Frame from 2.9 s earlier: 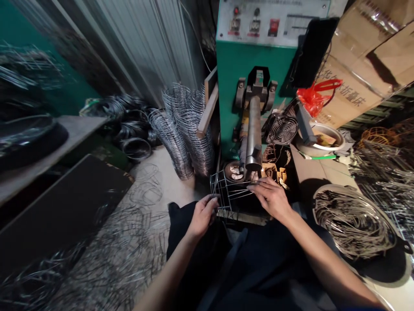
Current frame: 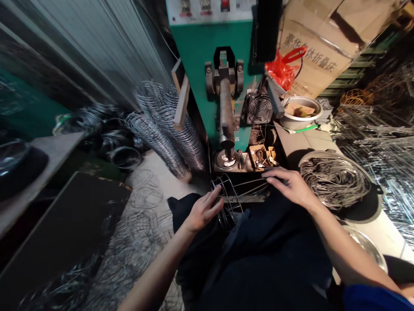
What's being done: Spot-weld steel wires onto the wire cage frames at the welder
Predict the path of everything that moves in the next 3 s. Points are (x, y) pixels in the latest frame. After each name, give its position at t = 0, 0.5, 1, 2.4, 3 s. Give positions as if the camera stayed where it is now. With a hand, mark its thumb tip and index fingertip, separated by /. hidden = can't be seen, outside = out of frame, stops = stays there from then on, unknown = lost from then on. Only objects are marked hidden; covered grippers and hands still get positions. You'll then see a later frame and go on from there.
wire cage frame with long loop: (235, 197) (230, 196) (228, 189) (212, 172) (215, 172)
right hand: (271, 180)/(265, 178) (253, 192)/(246, 190) (250, 190)/(243, 186) (234, 168)/(225, 166) (237, 164)/(236, 165)

